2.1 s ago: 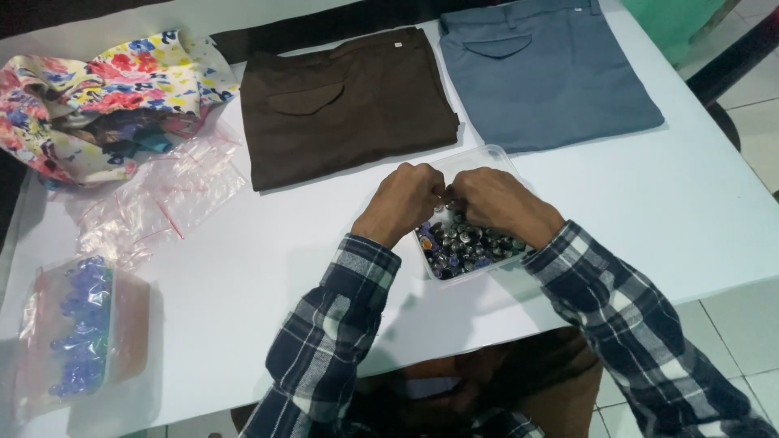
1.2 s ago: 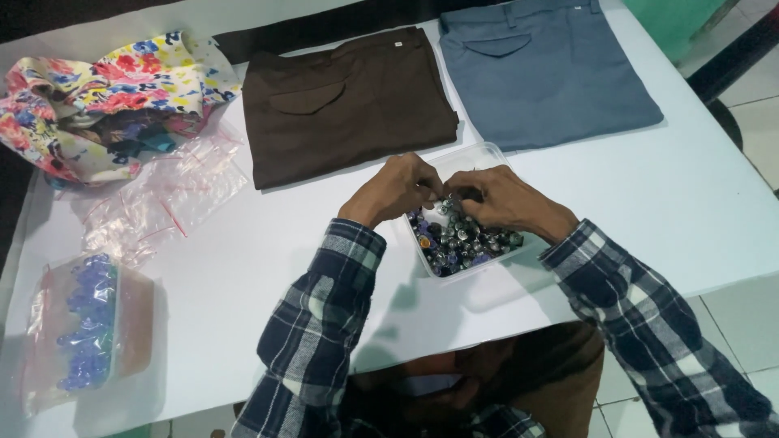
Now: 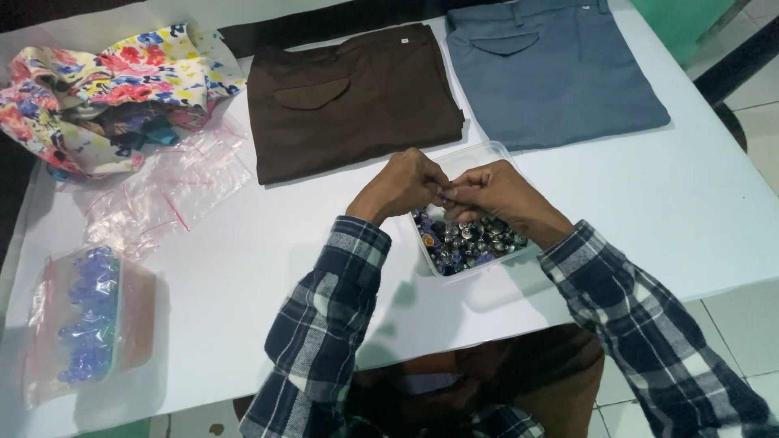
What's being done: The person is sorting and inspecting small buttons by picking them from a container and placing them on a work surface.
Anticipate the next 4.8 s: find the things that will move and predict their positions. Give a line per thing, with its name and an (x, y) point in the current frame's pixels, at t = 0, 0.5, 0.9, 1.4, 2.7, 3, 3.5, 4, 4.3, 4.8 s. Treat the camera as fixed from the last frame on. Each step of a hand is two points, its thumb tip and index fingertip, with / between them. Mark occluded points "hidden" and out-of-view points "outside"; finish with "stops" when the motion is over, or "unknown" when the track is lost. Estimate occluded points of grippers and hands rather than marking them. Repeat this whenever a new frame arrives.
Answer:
left hand: (435, 191)/(452, 189) (429, 203)/(440, 199) (419, 203)/(423, 198) (417, 207)/(419, 207) (316, 270)/(311, 255) (324, 266)/(310, 247) (414, 226)/(416, 205) (421, 201)/(434, 189) (424, 195)/(426, 196) (423, 195)/(426, 195)
right hand: (446, 198)/(442, 194) (448, 219)/(440, 203) (426, 227)/(432, 223) (430, 229)/(430, 223) (326, 266)/(320, 263) (382, 244)/(369, 238) (435, 208)/(422, 208) (450, 196)/(446, 194) (447, 190)/(450, 193) (445, 199)/(440, 193)

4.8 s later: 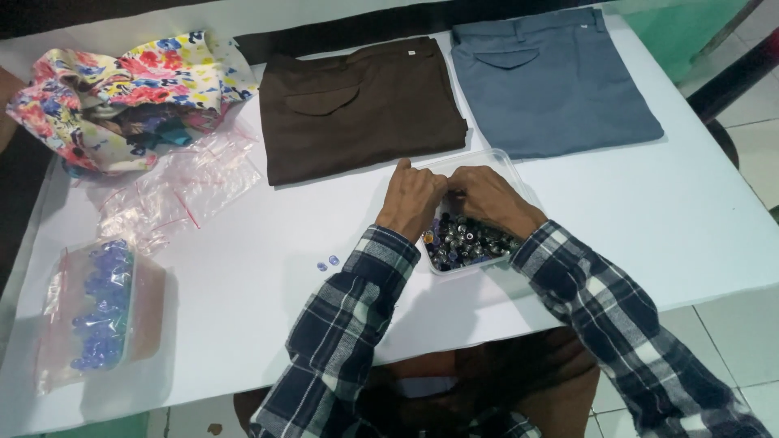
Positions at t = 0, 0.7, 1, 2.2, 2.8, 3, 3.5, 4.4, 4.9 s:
small purple button: hidden hidden hidden hidden hidden hidden (316, 247) (339, 244) (333, 234)
small purple button: hidden hidden hidden (444, 189) (442, 191) (437, 191) (336, 244) (347, 241) hidden
left hand: (429, 197)/(431, 196) (421, 192)/(434, 181) (437, 189)/(447, 178) (429, 192)/(440, 183) (432, 196)/(444, 183) (424, 195)/(437, 185) (312, 256)/(311, 244) (337, 252)/(336, 240) (331, 237)/(324, 223)
right hand: (449, 201)/(445, 195) (449, 187)/(440, 185) (452, 186)/(447, 186) (452, 196)/(446, 179) (450, 198)/(442, 179) (439, 199)/(434, 180) (342, 250)/(331, 238) (349, 248)/(348, 233) (347, 247)/(341, 230)

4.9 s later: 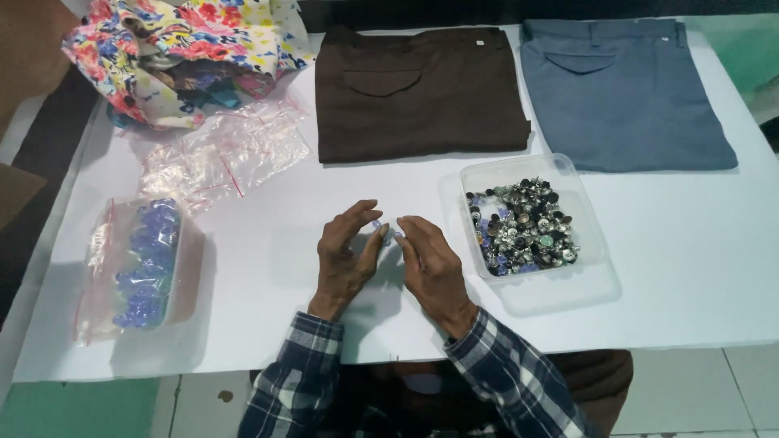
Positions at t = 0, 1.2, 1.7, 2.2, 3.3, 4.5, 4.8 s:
small purple button: hidden hidden hidden hidden (518, 177) (386, 239) (390, 242)
left hand: (385, 227)/(381, 212) (521, 200)/(528, 195) (523, 199)/(533, 185) (520, 194)/(526, 188) (511, 183)/(522, 175) (376, 254)/(367, 242) (378, 255)/(361, 225)
right hand: (402, 239)/(398, 221) (536, 201)/(523, 195) (533, 199)/(525, 191) (541, 203)/(527, 195) (520, 185)/(519, 170) (393, 246)/(393, 238) (391, 249)/(398, 226)

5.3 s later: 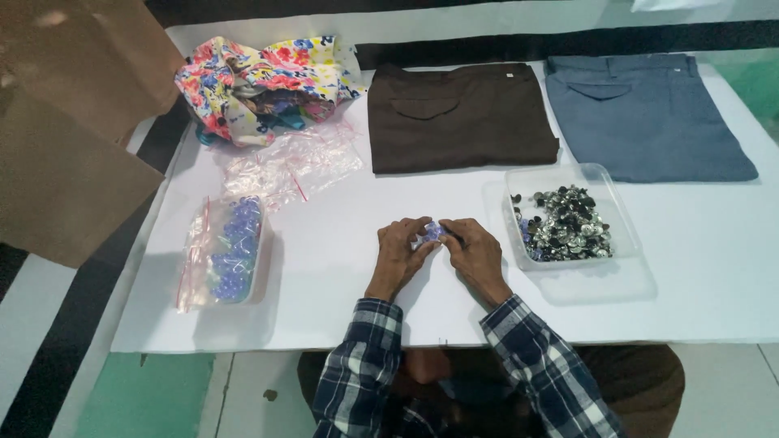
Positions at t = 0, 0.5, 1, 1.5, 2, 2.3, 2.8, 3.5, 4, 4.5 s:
small purple button: hidden hidden hidden hidden hidden hidden hidden (559, 200) (514, 228) (464, 260)
left hand: (437, 245)/(431, 222) (425, 248)/(425, 228) (427, 246)/(425, 228) (432, 239)/(425, 218) (524, 223)/(539, 209) (520, 218)/(535, 207) (527, 224)/(536, 205) (555, 214)/(558, 200) (573, 218)/(573, 211) (469, 274)/(469, 262)
right hand: (443, 238)/(442, 222) (442, 241)/(442, 224) (439, 239)/(440, 222) (451, 240)/(450, 219) (552, 226)/(537, 216) (546, 222)/(542, 215) (546, 233)/(540, 236) (571, 200)/(562, 198) (576, 209)/(568, 207) (465, 268)/(460, 257)

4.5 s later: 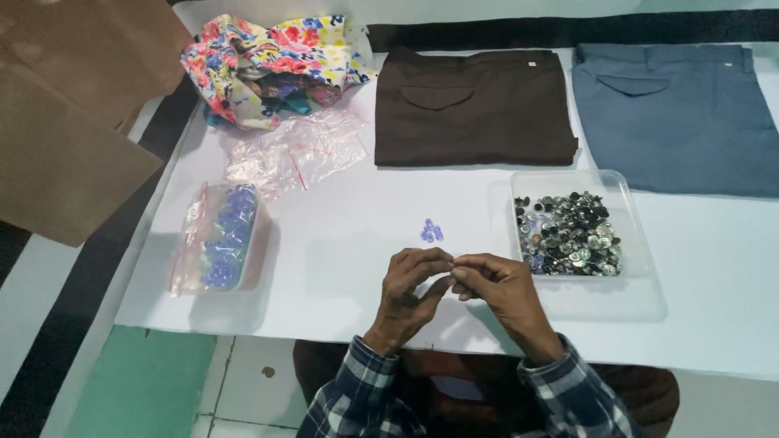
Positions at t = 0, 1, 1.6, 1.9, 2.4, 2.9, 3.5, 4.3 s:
small purple button: (453, 264) (438, 236) (436, 234) (437, 234) hidden hidden hidden hidden
left hand: (455, 279)/(456, 268) (429, 243)/(420, 231) (422, 242)/(420, 228) (421, 242)/(416, 224) (422, 247)/(418, 223) (424, 246)/(426, 219) (419, 245)/(417, 219) (429, 246)/(424, 216)
right hand: (453, 272)/(451, 260) (432, 242)/(443, 224) (438, 240)/(440, 223) (437, 239)/(443, 219) (434, 238)/(441, 218) (435, 240)/(441, 221) (442, 241)/(443, 222) (441, 239)/(443, 220)

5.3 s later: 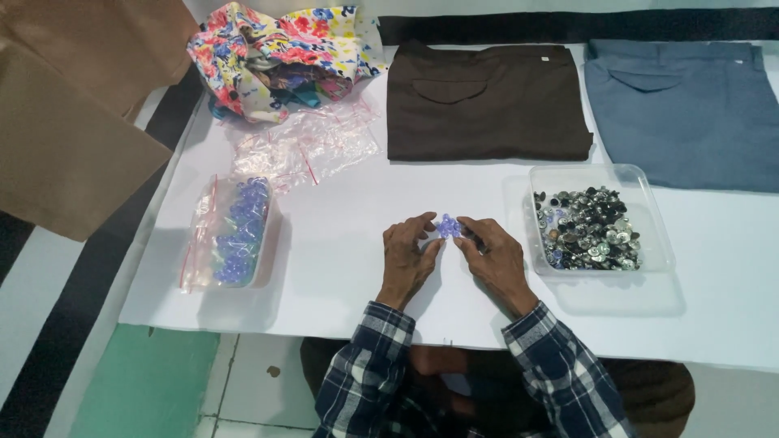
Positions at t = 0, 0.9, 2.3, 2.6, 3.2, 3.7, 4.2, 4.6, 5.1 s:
small purple button: hidden hidden hidden hidden hidden hidden (519, 196) (444, 255) (442, 243)
left hand: (440, 244)/(435, 218) (440, 244)/(436, 220) (560, 209)/(558, 212) (566, 211)/(568, 211) (561, 199)/(561, 203) (564, 202)/(565, 205) (516, 204)/(519, 193) (444, 259)/(442, 253) (440, 254)/(436, 241)
right hand: (458, 237)/(460, 219) (457, 240)/(462, 220) (569, 207)/(572, 206) (588, 203)/(582, 193) (595, 205)/(587, 194) (601, 203)/(588, 191) (568, 235)/(578, 231) (462, 259)/(465, 250) (455, 251)/(464, 237)

